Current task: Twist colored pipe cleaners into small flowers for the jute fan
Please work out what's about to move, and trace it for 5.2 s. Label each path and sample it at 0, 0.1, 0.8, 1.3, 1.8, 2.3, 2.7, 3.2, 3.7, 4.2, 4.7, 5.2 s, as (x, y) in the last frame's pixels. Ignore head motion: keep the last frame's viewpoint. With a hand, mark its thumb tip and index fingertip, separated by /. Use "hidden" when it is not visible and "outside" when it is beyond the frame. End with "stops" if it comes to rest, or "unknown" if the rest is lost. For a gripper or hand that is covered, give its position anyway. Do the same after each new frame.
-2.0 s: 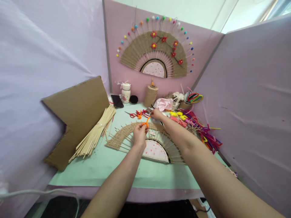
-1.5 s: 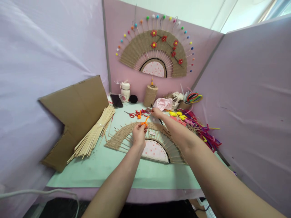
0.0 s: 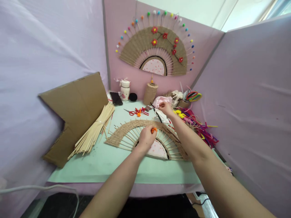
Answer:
orange pipe cleaner flower: (154, 130) (156, 134) (159, 135) stops
left hand: (155, 132)/(157, 131) (157, 135)/(159, 135) (162, 127)/(160, 127) (160, 126)/(159, 126) (162, 130)/(162, 131) (164, 132)/(163, 132) (164, 132)/(163, 132) (165, 131)/(163, 132) (165, 131)/(163, 132) (163, 129)/(162, 130) (158, 129)/(159, 131) (159, 130)/(158, 132)
right hand: (159, 108)/(158, 106) (161, 111)/(161, 108) (161, 130)/(161, 125) (162, 129)/(161, 125) (165, 129)/(160, 127) (164, 128)/(161, 126) (164, 128)/(163, 124) (164, 128)/(162, 125) (166, 126)/(165, 128) (165, 126)/(164, 129) (161, 129)/(158, 130) (160, 131)/(158, 132)

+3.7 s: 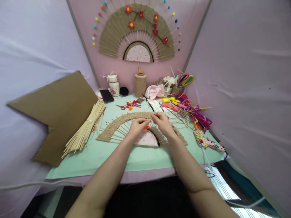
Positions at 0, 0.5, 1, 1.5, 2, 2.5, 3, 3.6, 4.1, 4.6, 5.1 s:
left hand: (151, 121)/(151, 122) (148, 119)/(149, 120) (145, 120)/(147, 122) (146, 121)/(147, 122) (147, 119)/(147, 120) (148, 119)/(148, 120) (150, 120)/(149, 121) (149, 126)/(148, 127) (147, 121)/(147, 123) (147, 124)/(148, 123) (149, 121)/(145, 118)
right hand: (151, 115)/(152, 118) (150, 115)/(151, 118) (147, 119)/(145, 120) (147, 121)/(146, 123) (149, 118)/(149, 120) (148, 118)/(149, 118) (147, 118)/(149, 118) (148, 123)/(145, 123) (149, 120)/(148, 123) (153, 115)/(152, 117) (149, 118)/(148, 120)

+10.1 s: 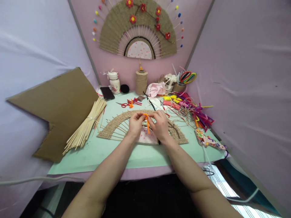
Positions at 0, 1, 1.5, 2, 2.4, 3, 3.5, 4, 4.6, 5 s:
left hand: (146, 115)/(144, 114) (147, 116)/(144, 115) (147, 118)/(144, 116) (147, 122)/(145, 119) (149, 119)/(146, 118) (149, 118)/(145, 117) (146, 114)/(142, 114) (147, 116)/(144, 116) (145, 118)/(144, 116) (146, 116)/(144, 115)

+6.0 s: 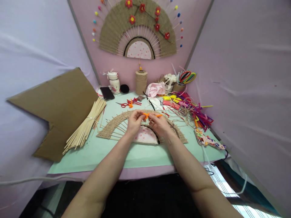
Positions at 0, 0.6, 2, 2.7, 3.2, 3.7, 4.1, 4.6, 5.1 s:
right hand: (149, 116)/(149, 116) (149, 116)/(149, 117) (148, 116)/(147, 117) (153, 113)/(152, 111) (149, 116)/(148, 116) (148, 116)/(148, 117) (148, 117)/(148, 116) (147, 118)/(147, 118) (147, 118)/(146, 117)

